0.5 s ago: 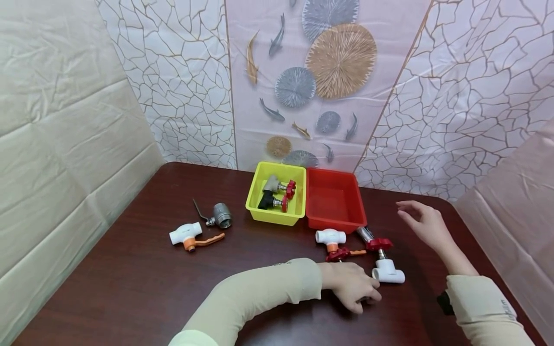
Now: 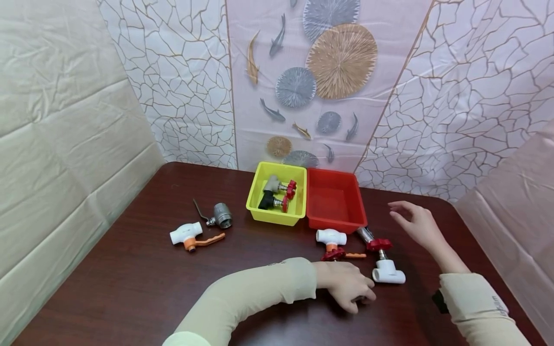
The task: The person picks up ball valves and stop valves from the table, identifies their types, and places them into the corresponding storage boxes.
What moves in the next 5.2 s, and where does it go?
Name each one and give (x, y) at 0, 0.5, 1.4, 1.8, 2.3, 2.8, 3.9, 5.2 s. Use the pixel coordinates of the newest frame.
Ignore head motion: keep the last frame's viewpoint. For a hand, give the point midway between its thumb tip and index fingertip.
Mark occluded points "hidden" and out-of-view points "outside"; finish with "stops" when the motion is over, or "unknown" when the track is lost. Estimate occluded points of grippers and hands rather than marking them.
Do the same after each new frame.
metal stop valve with red handwheel: (336, 259) (329, 257) (302, 249) (279, 244) (261, 241) (259, 234) (267, 182) (269, 180)
left hand: (362, 303) (357, 301) (330, 290) (307, 281) (288, 275) (286, 266) (298, 204) (304, 184)
right hand: (393, 207) (382, 207) (345, 204) (319, 203) (310, 209) stops

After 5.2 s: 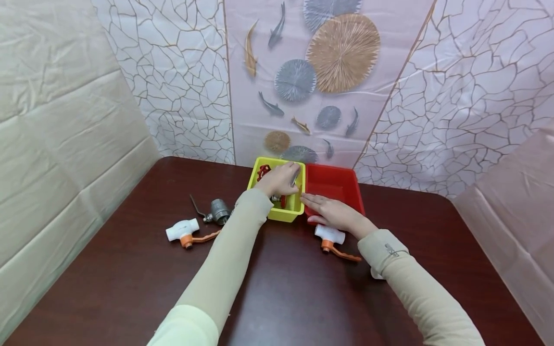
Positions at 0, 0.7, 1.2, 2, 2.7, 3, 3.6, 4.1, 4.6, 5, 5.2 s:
metal stop valve with red handwheel: (267, 176) (262, 180) (263, 187) (264, 189) (266, 190) (266, 188) (271, 189) (275, 190) stops
left hand: (303, 181) (298, 183) (299, 183) (300, 181) (299, 183) (300, 189) (294, 185) (285, 180) (277, 173) (265, 167) (259, 171)

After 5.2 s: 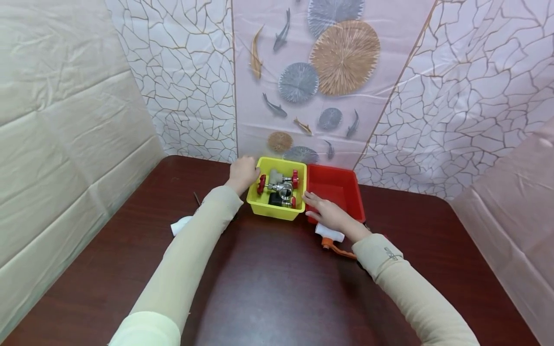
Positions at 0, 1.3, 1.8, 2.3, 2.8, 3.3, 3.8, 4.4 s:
left hand: (262, 170) (257, 189) stops
right hand: (309, 206) (351, 214) (370, 226) (379, 244) (379, 257) (378, 264) stops

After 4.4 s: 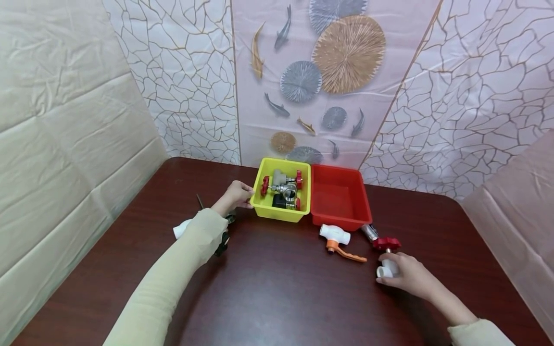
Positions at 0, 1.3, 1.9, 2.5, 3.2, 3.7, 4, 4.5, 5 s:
white stop valve with red handwheel: (389, 263) (376, 231) (345, 208) (316, 189) (299, 180) (288, 178) (284, 181) (278, 185) (273, 188)
right hand: (381, 269) (369, 238) (342, 219) (309, 199) (294, 185) (284, 183) (281, 186) (276, 191) (271, 196)

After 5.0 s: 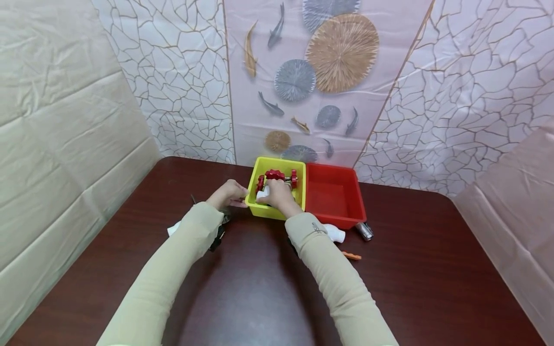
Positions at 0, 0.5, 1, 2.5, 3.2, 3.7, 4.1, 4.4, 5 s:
left hand: (254, 194) (255, 196) (254, 194) (255, 193) (252, 193) (244, 192) (240, 197) (240, 199) (238, 205)
right hand: (266, 195) (263, 196) (264, 190) (268, 187) (328, 174) (357, 181) (366, 185) (374, 190) (373, 203)

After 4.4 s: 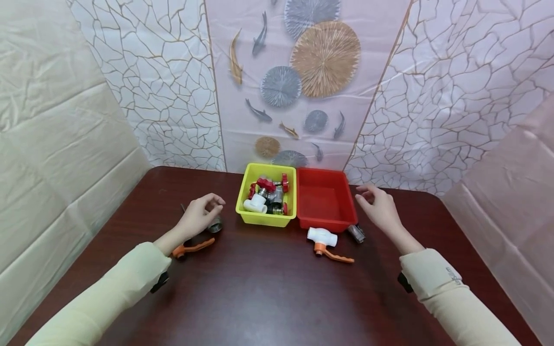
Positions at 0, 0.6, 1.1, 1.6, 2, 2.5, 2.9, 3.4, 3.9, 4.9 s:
gray metal ball valve with lever: (214, 225) (214, 225) (214, 225) (214, 225) (214, 225) (214, 225) (214, 225) (217, 221) (219, 221) (221, 203)
left hand: (230, 205) (228, 212) (227, 215) (231, 218) (236, 216) (235, 213) (235, 216) (228, 219) (229, 224) (231, 206)
right hand: (362, 191) (363, 205) (362, 206) (359, 205) stops

